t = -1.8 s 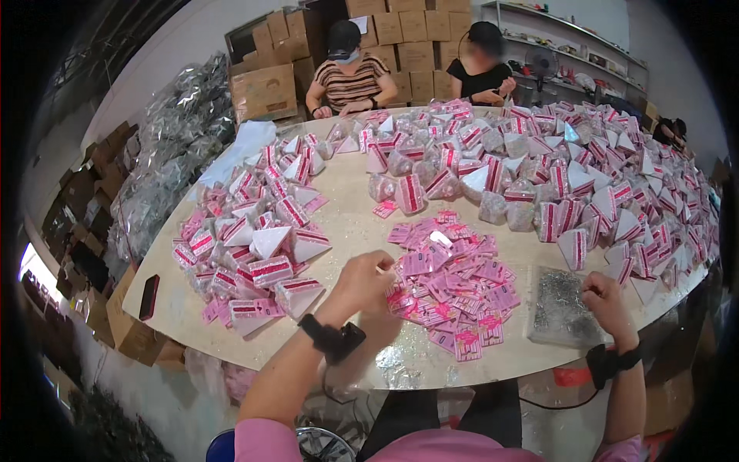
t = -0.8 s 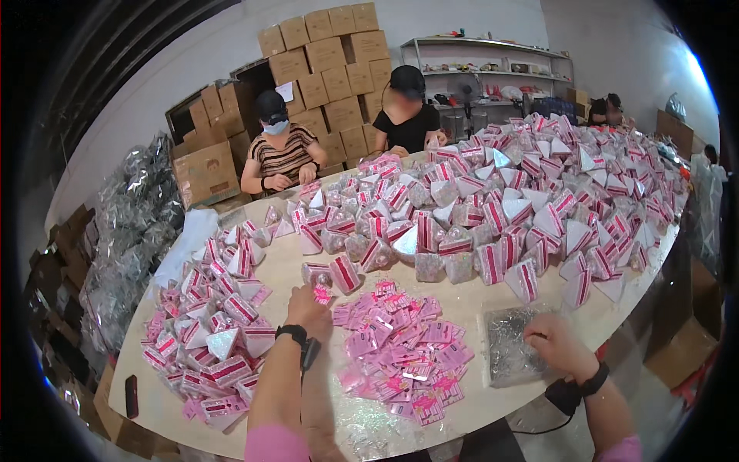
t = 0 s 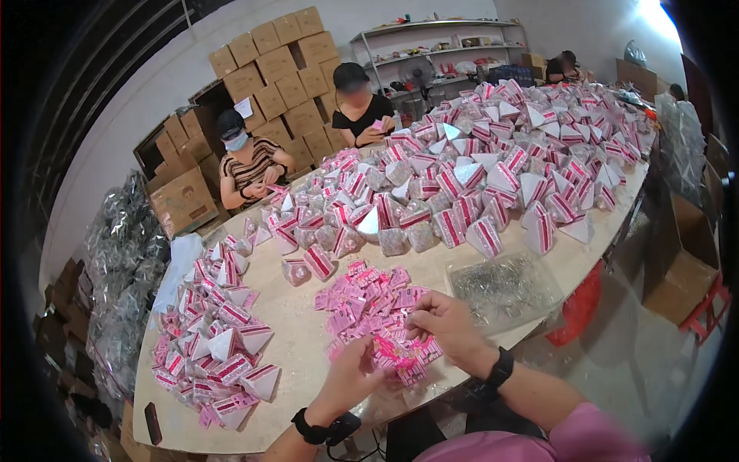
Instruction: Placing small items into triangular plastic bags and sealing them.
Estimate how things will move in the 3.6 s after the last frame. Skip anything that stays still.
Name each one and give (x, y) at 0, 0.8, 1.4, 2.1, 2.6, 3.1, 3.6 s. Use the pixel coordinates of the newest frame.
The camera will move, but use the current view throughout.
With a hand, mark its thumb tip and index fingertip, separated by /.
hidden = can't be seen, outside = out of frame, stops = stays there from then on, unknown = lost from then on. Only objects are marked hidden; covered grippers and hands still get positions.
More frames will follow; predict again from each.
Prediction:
pink paper tag: (388, 352) (370, 354) (406, 391) hidden hidden (390, 369) (388, 369)
left hand: (391, 370)/(376, 341) (373, 361)/(361, 347) (377, 373)/(373, 349) (371, 374)/(366, 381) (359, 356)/(360, 365) (317, 243)/(298, 246) (289, 260)/(298, 259)
right hand: (413, 316)/(411, 314) (385, 333)/(384, 334) (375, 368)/(378, 374) (371, 379)/(369, 371) (373, 366)/(370, 360) (388, 350)/(384, 353) (388, 349)/(380, 349)

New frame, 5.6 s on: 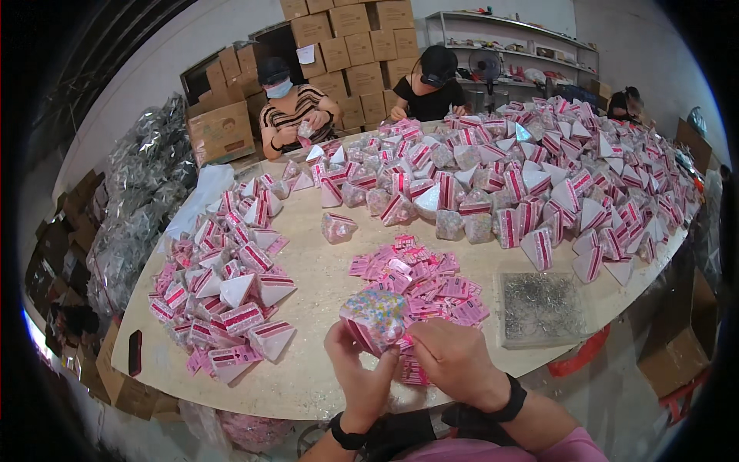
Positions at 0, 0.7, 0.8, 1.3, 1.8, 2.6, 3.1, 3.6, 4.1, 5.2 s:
pink-striped cake slice toy: (373, 319) (383, 321) (383, 322) (383, 319) (386, 317) (387, 322) (388, 326) (388, 328) (375, 318) (382, 319)
pink paper tag: (412, 367) (417, 370) (420, 371) (423, 367) (424, 366) (424, 368) (424, 369) (428, 369) (417, 367) (429, 364)
left hand: (395, 349)/(349, 320) (413, 346)/(359, 320) (413, 346)/(358, 320) (413, 345)/(356, 320) (411, 343)/(361, 314) (412, 342)/(363, 315) (413, 343)/(367, 315) (415, 347)/(368, 321) (397, 344)/(344, 305) (393, 340)/(355, 306)
right hand: (419, 344)/(412, 333) (423, 341)/(422, 330) (425, 337)/(422, 327) (427, 335)/(423, 323) (425, 330)/(428, 323) (428, 325)/(427, 322) (430, 325)/(423, 320) (431, 325)/(427, 322) (420, 334)/(417, 328) (425, 325)/(422, 326)

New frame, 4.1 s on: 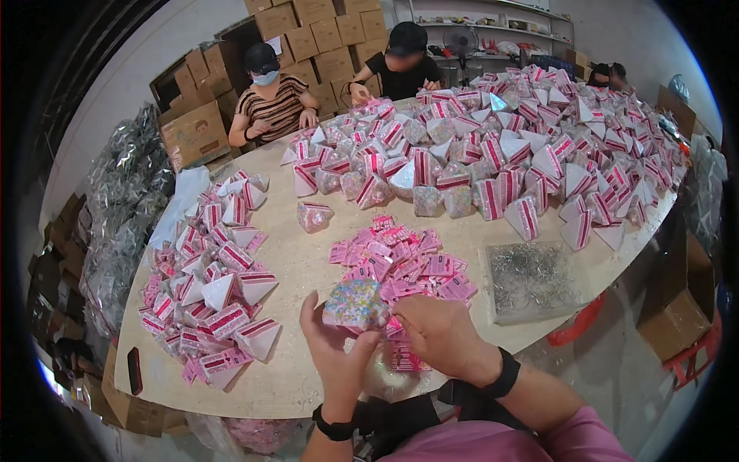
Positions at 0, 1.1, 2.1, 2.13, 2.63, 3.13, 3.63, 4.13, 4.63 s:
pink-striped cake slice toy: (354, 306) (361, 307) (344, 334) (344, 334) (344, 334) (344, 334) (344, 334) (355, 340) (346, 340)
left hand: (381, 332)/(323, 296) (376, 328)/(334, 296) (373, 367)/(366, 351) (387, 372)/(385, 358) (391, 382)/(405, 387) (391, 400)/(391, 392) (380, 398)/(373, 380) (356, 360)/(342, 316) (361, 361)/(324, 328)
right hand: (405, 319)/(401, 313) (407, 310)/(405, 310) (413, 357)/(405, 349) (411, 362)/(401, 354) (409, 390)/(385, 374) (400, 393)/(398, 388) (401, 391)/(395, 391) (403, 377)/(396, 374) (378, 360)/(367, 348)

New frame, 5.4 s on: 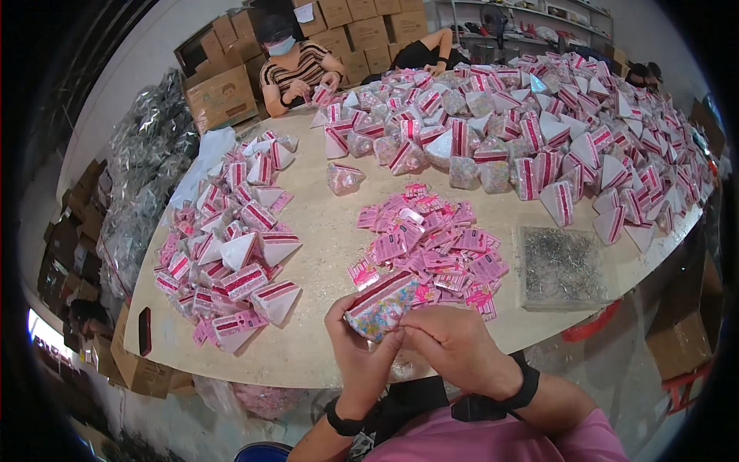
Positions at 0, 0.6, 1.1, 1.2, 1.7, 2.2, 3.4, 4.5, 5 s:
pink-striped cake slice toy: (381, 306) (383, 302) (384, 302) (385, 301) (391, 301) (246, 239) hidden hidden hidden
pink paper tag: hidden hidden hidden hidden (441, 366) (251, 219) hidden hidden hidden
pink paper tag: (432, 327) (432, 327) (432, 327) (432, 327) (432, 327) (432, 327) (443, 317) (446, 310) (449, 318)
left hand: (406, 332)/(352, 295) (396, 330)/(352, 297) (399, 330)/(353, 298) (396, 329)/(352, 297) (399, 329)/(362, 295) (250, 253)/(215, 222) (428, 338)/(422, 306) (434, 338)/(442, 310) (432, 339)/(446, 316)
right hand: (412, 333)/(406, 322) (420, 327)/(411, 319) (421, 322)/(413, 319) (419, 322)/(413, 318) (408, 320)/(412, 305) (534, 276)/(531, 273) (576, 247)/(573, 245) (506, 288)/(505, 279) (486, 272)/(486, 269)

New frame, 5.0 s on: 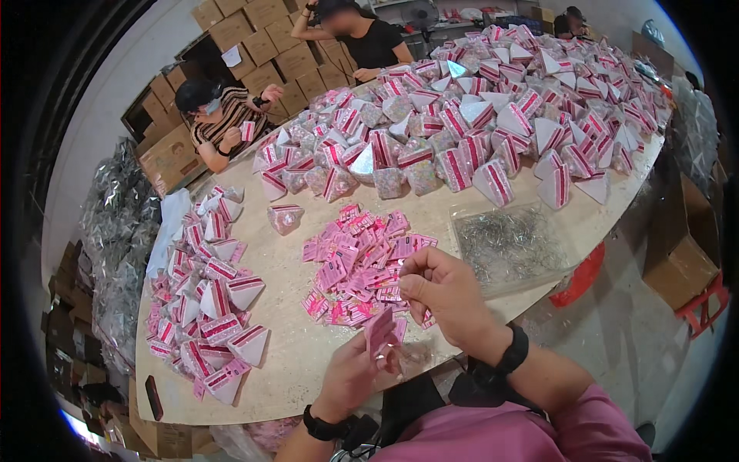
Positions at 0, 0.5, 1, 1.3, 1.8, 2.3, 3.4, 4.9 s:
pink paper tag: (380, 331) (366, 328) (365, 329) (363, 326) (368, 319) (370, 324) (390, 330) hidden
left hand: (369, 353)/(389, 327) (368, 358)/(342, 316) (368, 351)/(341, 311) (370, 349)/(341, 307) (370, 344)/(347, 303) (375, 347)/(352, 307) (354, 324)/(357, 326) (357, 343)/(358, 345)
right hand: (401, 282)/(403, 278) (404, 282)/(407, 282) (403, 296)/(405, 295) (400, 304)/(403, 300) (397, 308)/(400, 305) (396, 311)/(399, 308) (384, 308)/(378, 295) (367, 354)/(362, 332)

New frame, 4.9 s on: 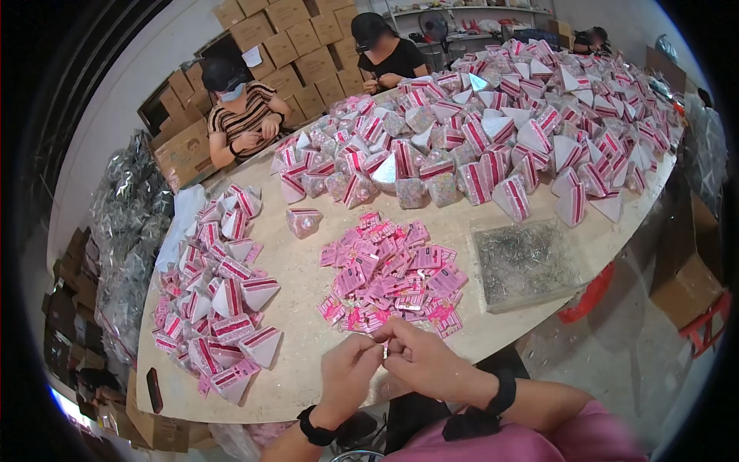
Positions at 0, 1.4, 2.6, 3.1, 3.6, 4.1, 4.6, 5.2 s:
pink-striped cake slice toy: (304, 222) (307, 224) (330, 348) (331, 351) (335, 352) (345, 349) (204, 272) hidden
left hand: (375, 350)/(376, 352) (307, 227)/(293, 218) (351, 365)/(318, 342) (358, 368)/(315, 344) (365, 364)/(316, 350) (373, 364)/(331, 347) (197, 287)/(183, 284) (239, 368)/(202, 356)
right hand: (385, 361)/(380, 340) (402, 350)/(396, 352) (371, 372)/(361, 360) (376, 370)/(368, 360) (381, 367)/(376, 361) (376, 357)/(365, 325) (424, 319)/(414, 303) (535, 276)/(534, 268)

